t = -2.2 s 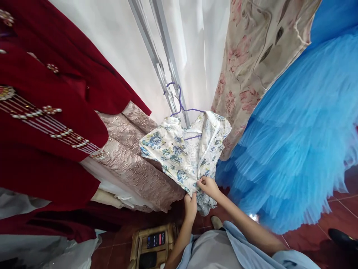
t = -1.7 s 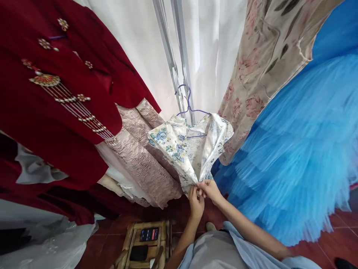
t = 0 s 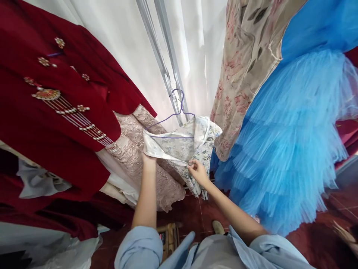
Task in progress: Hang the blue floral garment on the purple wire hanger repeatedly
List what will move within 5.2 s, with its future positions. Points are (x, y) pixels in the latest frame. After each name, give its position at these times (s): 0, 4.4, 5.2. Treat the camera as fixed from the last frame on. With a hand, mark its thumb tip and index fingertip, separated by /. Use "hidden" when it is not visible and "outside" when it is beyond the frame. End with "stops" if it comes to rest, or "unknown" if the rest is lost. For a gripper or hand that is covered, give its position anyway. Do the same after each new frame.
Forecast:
left hand: (150, 142)/(156, 141) (189, 182)/(193, 180) (192, 185)/(192, 182)
right hand: (187, 167)/(188, 163) (194, 177)/(196, 179) (195, 183)/(196, 184)

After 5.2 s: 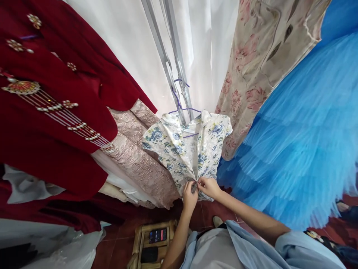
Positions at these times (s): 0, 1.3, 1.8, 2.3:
blue floral garment: (189, 149) (196, 150) (186, 145) (206, 162)
left hand: (196, 188)/(195, 185) (184, 115)/(186, 119) (141, 111)/(145, 117) (178, 149)/(180, 155)
right hand: (199, 185)/(199, 186) (188, 121)/(189, 124) (190, 172)/(193, 174) (187, 174)/(186, 160)

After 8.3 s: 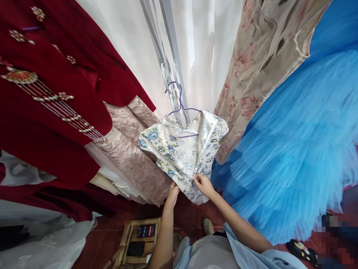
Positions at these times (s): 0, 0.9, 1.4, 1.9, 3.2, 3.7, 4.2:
blue floral garment: (186, 153) (180, 153) (178, 155) (184, 152) (176, 157) (177, 150) (192, 194)
left hand: (182, 182)/(179, 177) (188, 190)/(187, 194) (189, 178)/(187, 184) (176, 120)/(178, 124) (168, 115)/(171, 120) unknown
right hand: (193, 180)/(195, 181) (178, 144)/(178, 147) (178, 124)/(179, 128) (177, 126)/(182, 132) (175, 135)/(179, 139) (180, 170)/(181, 172) (187, 177)/(187, 176)

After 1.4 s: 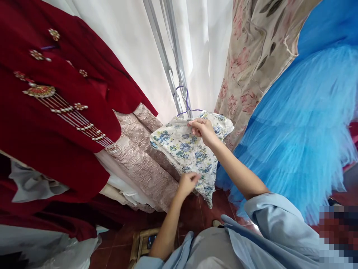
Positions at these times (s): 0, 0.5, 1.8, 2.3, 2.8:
blue floral garment: (191, 152) (196, 149) (188, 154) (185, 149) (206, 190)
left hand: (200, 175)/(199, 181) (186, 119)/(188, 123) (180, 114)/(182, 119) unknown
right hand: (189, 122)/(189, 126) (188, 124)/(192, 130) (185, 134)/(188, 138) (190, 168)/(191, 170) (199, 174)/(198, 173)

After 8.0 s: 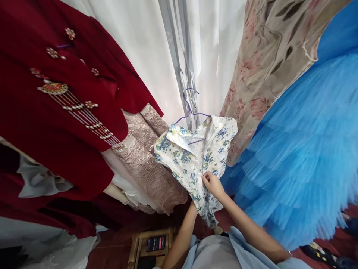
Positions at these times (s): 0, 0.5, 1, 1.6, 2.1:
blue floral garment: (197, 158) (191, 158) (189, 161) (202, 144) (198, 173)
right hand: (203, 178)/(204, 180) (194, 164)/(193, 168) (189, 124)/(190, 132) (193, 150)/(192, 155) (183, 171)/(184, 166)

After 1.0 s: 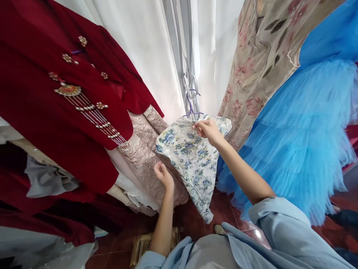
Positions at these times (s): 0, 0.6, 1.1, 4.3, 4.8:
blue floral garment: (194, 155) (204, 140) (201, 168) (181, 179) (186, 163)
left hand: (167, 162)/(168, 160) (176, 110)/(177, 116) (176, 146)/(179, 152) unknown
right hand: (193, 122)/(194, 128) (195, 146)/(194, 152) (186, 167)/(187, 162) (215, 217)/(203, 218) (231, 195)/(223, 198)

